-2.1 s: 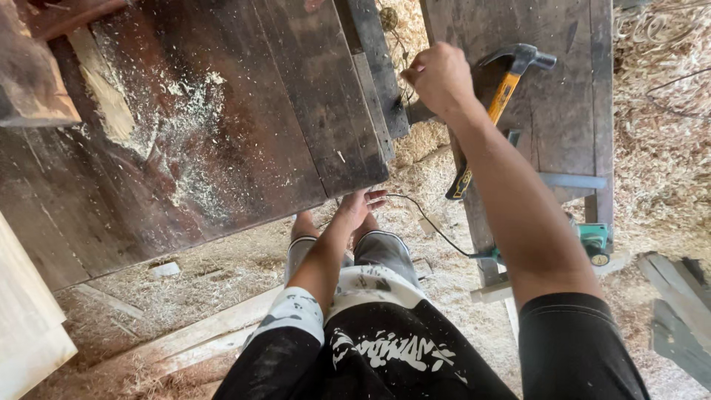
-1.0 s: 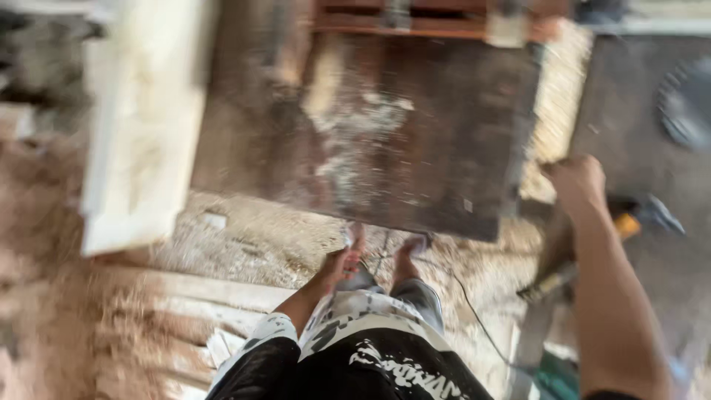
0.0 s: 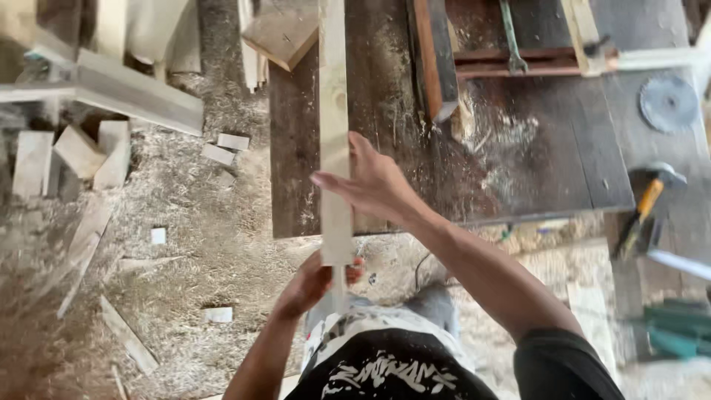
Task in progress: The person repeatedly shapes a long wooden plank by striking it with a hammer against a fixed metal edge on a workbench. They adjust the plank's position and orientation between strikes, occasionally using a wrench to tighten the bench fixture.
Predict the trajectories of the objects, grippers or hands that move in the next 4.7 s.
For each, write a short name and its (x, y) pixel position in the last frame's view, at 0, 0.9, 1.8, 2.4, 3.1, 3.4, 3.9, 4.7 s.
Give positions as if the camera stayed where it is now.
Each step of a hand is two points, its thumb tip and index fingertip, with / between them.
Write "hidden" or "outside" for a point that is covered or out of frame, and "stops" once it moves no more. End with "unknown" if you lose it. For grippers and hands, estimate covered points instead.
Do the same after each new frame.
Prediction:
long pale wooden plank with tenon ends: (334, 128) (406, 178) (471, 144) (463, 68) (473, 63) stops
left hand: (331, 245)/(352, 249) (404, 186)/(379, 147) (461, 59)/(436, 31) outside outside outside stops
right hand: (327, 179)/(356, 134) (406, 273)/(434, 236) (455, 278)/(482, 237) (466, 197)/(490, 159) (462, 199)/(490, 156) (461, 201)/(491, 157) (459, 194)/(484, 152) (462, 191)/(489, 150)

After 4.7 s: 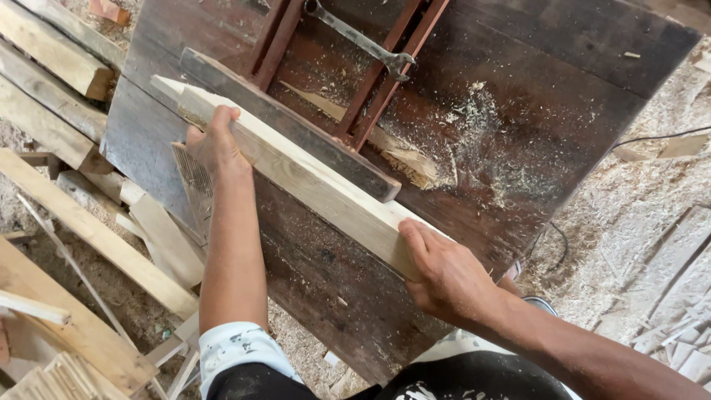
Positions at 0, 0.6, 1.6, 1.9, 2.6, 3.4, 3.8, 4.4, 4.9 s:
long pale wooden plank with tenon ends: (306, 183) (305, 180) (290, 183) (252, 218) outside outside outside outside (356, 381)
left hand: (232, 109)/(215, 106) (232, 109)/(217, 109) (189, 131)/(154, 118) (132, 258)/(52, 223) outside outside outside (212, 392)/(228, 361) (264, 342)/(267, 323)
right hand: (415, 282)/(405, 227) (414, 277)/(403, 223) (424, 309)/(413, 250) (438, 351)/(431, 296) (452, 398)/(456, 342) outside outside outside outside

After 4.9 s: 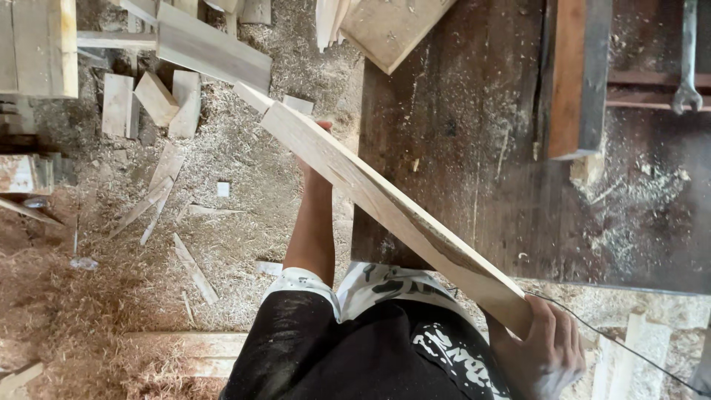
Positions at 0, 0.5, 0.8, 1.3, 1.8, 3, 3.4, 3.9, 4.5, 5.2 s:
long pale wooden plank with tenon ends: (394, 217) (400, 205) (399, 202) (391, 163) (362, 97) (349, 183) stops
left hand: (302, 130)/(314, 118) (299, 122)/(319, 110) (298, 119)/(316, 110) (308, 127)/(323, 134) (295, 187)/(307, 193) (516, 277)/(512, 249) (492, 150)/(492, 151) (492, 115)/(477, 116) (506, 112)/(490, 120) (517, 112)/(494, 108)
right hand: (492, 300)/(533, 298) (484, 317)/(525, 301) (490, 314)/(529, 287) (480, 289)/(515, 281) (439, 259)/(476, 247) outside outside outside outside (460, 10)/(444, 37)

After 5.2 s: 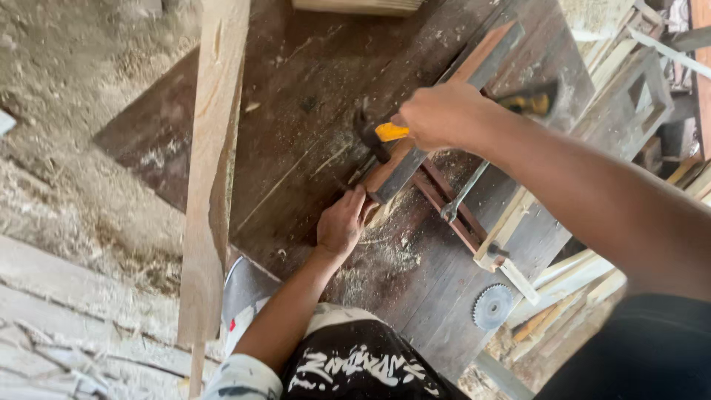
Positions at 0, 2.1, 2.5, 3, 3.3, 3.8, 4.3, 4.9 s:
long pale wooden plank with tenon ends: (213, 156) (213, 156) (213, 156) (213, 156) (213, 156) (213, 156) (213, 156) (239, 199)
claw hammer with orange and black handle: (444, 120) (578, 63) (542, 47) (463, 118) (457, 122) (468, 234) (421, 270) (399, 295)
left hand: (373, 211)/(365, 193) (364, 220)/(358, 199) (368, 218)/(362, 198) (366, 212)/(361, 195) (367, 211)/(363, 194) (364, 198)/(358, 177) (378, 196)/(371, 166) (205, 240)/(259, 226)
right hand: (425, 137)/(396, 129) (519, 55)/(518, 50) (517, 41)/(519, 46) (452, 121)/(419, 115) (448, 123)/(424, 120) (468, 246)/(479, 215) (418, 287)/(431, 276) (234, 364)/(243, 342)

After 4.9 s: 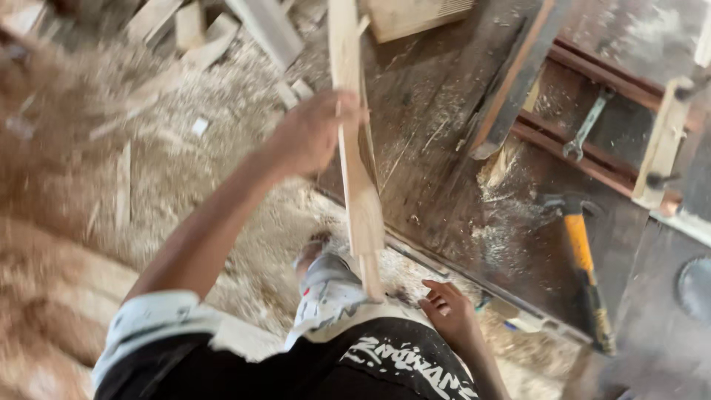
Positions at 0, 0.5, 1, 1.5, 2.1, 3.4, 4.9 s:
long pale wooden plank with tenon ends: (353, 122) (356, 142) (599, 253) (422, 92) (437, 107) (464, 112) (464, 104)
left hand: (335, 130)/(363, 115) (403, 213)/(391, 193) (676, 204)/(608, 179) (451, 66)/(449, 31) (490, 118)/(461, 91) (535, 83)/(512, 38) (534, 80)/(501, 32)
right hand: (424, 305)/(426, 288) (361, 298)/(380, 277) (368, 263)/(404, 234) (425, 235)/(466, 221) (435, 224)/(466, 208) (458, 251)/(500, 229) (449, 243)/(492, 230)

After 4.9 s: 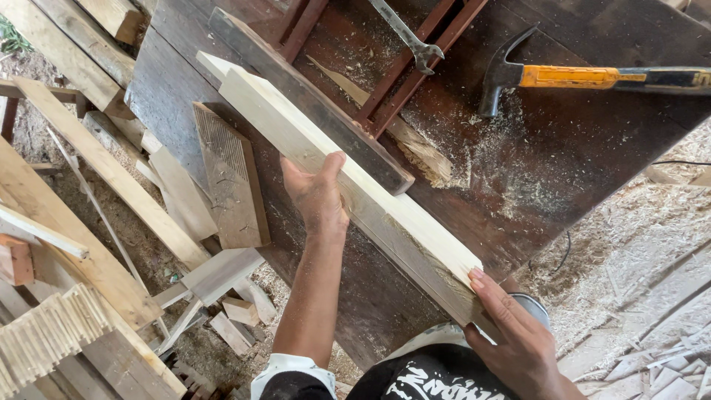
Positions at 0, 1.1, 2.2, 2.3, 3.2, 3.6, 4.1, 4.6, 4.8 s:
long pale wooden plank with tenon ends: (350, 189) (277, 191) (503, 351) (499, 353) (529, 243) (550, 255) (537, 171) (165, 241) (181, 290)
left hand: (340, 155)/(289, 151) (296, 208)/(225, 178) (375, 297)/(385, 289) (394, 285)/(395, 285) (356, 244)/(427, 201) (379, 254)/(475, 228) (458, 300)/(493, 330) (208, 284)/(112, 262) (152, 310)/(90, 308)
right hand: (468, 325)/(481, 282) (442, 327)/(481, 252) (688, 387)/outside (688, 388)/outside outside outside (584, 202)/(702, 156) (255, 267)/(243, 220) (234, 317)/(204, 287)

